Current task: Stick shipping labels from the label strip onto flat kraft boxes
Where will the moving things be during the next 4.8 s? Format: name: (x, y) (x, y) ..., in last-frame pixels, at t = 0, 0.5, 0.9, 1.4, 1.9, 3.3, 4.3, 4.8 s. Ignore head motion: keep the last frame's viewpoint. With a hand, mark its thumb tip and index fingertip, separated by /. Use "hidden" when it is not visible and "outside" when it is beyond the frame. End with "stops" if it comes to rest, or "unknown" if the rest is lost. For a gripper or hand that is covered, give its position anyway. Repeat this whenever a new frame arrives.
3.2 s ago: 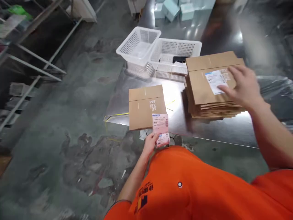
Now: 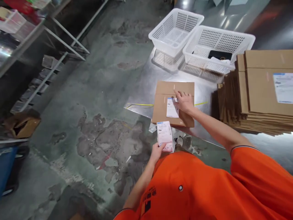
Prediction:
shipping label strip: (165, 136) (165, 123) (175, 127) (188, 135) (173, 125) (187, 132) (160, 133) (150, 118)
flat kraft box: (174, 104) (174, 105) (284, 55) (273, 77) (273, 77) hidden hidden hidden
left hand: (167, 141)/(165, 141) (162, 131)/(163, 128) (179, 136)/(177, 135) (191, 140)/(184, 129) (172, 130)/(170, 132) (188, 138)/(185, 139) (155, 139)/(154, 138) (147, 122)/(148, 123)
right hand: (173, 100)/(173, 91) (191, 112)/(192, 106) outside (192, 123)/(192, 125) (175, 106)/(175, 106) outside (170, 107)/(171, 102) (168, 128)/(169, 120)

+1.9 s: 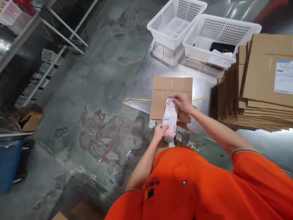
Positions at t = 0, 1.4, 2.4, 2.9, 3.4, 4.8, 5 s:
shipping label strip: (170, 121) (183, 127) (157, 129) (148, 114) (172, 126) (154, 125) (150, 114)
flat kraft box: hidden (166, 102) (166, 102) (166, 103) hidden (276, 68) (276, 68)
left hand: (169, 126)/(167, 128) (184, 133)/(181, 134) (152, 134)/(151, 134) (145, 117)/(145, 119) (169, 132)/(169, 129) (157, 130)/(157, 130) (151, 121)/(152, 121)
right hand: (172, 102)/(173, 101) outside (167, 102)/(169, 98) (165, 124)/(166, 116) unknown

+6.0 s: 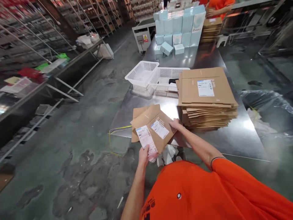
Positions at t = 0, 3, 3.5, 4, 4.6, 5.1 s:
shipping label strip: (147, 142) (157, 137) (151, 138) (139, 134) (139, 142) (150, 145)
flat kraft box: (155, 128) (204, 88) stops
right hand: (168, 122)/(172, 122) (161, 133)/(157, 133) (152, 134)/(150, 135) (142, 133)/(139, 134) (142, 140)/(141, 139) (148, 134)/(150, 136)

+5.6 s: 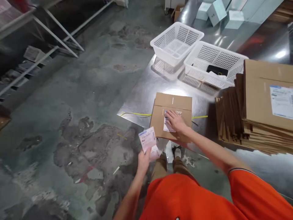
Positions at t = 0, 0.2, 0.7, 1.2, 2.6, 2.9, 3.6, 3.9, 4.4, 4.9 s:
shipping label strip: (149, 142) (156, 131) (154, 137) (199, 152) (152, 144) (159, 135) (190, 153) (200, 163) (174, 142) (156, 132)
flat kraft box: (172, 117) (172, 117) (185, 111) (282, 96) (282, 96) (282, 96) hidden hidden hidden hidden
flat kraft box: hidden hidden hidden (171, 117) (171, 117) (172, 118) (282, 94) stops
left hand: (152, 149)/(152, 148) (154, 136)/(154, 133) (162, 144)/(162, 144) (203, 164)/(197, 164) (155, 149)/(155, 150) (160, 140)/(160, 137) (196, 159)/(192, 160) (201, 168)/(195, 161) (175, 149)/(171, 151) (156, 139)/(155, 137)
right hand: (168, 120)/(167, 113) (163, 138)/(162, 127) (234, 128)/(233, 118) (233, 149)/(229, 130) (169, 118)/(168, 111) (185, 131)/(185, 126) outside (205, 155)/(201, 150) (174, 125)/(174, 125) (164, 143)/(161, 133)

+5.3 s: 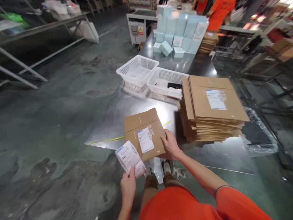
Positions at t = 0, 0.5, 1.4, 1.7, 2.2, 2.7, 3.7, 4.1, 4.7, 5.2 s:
shipping label strip: (130, 159) (163, 162) (141, 162) (120, 165) (133, 161) (163, 163) (141, 169) (139, 171) (124, 165) (136, 157)
flat kraft box: (146, 134) (211, 94) (211, 94) (211, 94) (211, 94) hidden hidden hidden hidden hidden
flat kraft box: hidden (140, 136) (140, 136) (140, 136) (145, 136) (208, 92) stops
left hand: (135, 165)/(135, 167) (168, 167)/(167, 167) (144, 172)/(143, 172) (123, 171)/(124, 171) (134, 168)/(135, 167) (168, 166)/(168, 168) (140, 165)/(139, 160) (138, 166)/(137, 165) (123, 165)/(125, 164) (136, 163)/(135, 159)
right hand: (163, 135)/(162, 131) (242, 99)/(248, 90) (141, 136)/(142, 133) (137, 140)/(136, 133) (161, 137)/(162, 135) (243, 101)/(245, 91) (142, 160)/(143, 161) (141, 159)/(142, 161) (138, 139)/(138, 131) (162, 141)/(164, 136)

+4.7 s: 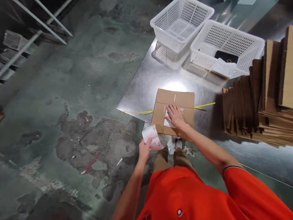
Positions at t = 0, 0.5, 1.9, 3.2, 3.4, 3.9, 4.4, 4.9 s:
shipping label strip: (152, 137) (164, 134) (175, 139) (181, 138) (194, 149) (191, 153) (171, 157) (156, 131)
flat kraft box: (174, 113) (174, 115) outside hidden hidden hidden hidden hidden
flat kraft box: hidden hidden (174, 115) outside outside outside stops
left hand: (152, 138)/(152, 137) (165, 140)/(163, 135) (175, 146)/(173, 147) (188, 150)/(183, 151) (204, 157)/(196, 159) (190, 152)/(185, 149) (172, 160)/(169, 159) (158, 132)/(157, 131)
right hand: (166, 116)/(167, 108) (194, 126)/(196, 121) (175, 123)/(176, 121) outside outside (194, 150)/(194, 150) (173, 120)/(173, 111) (173, 139)/(170, 129)

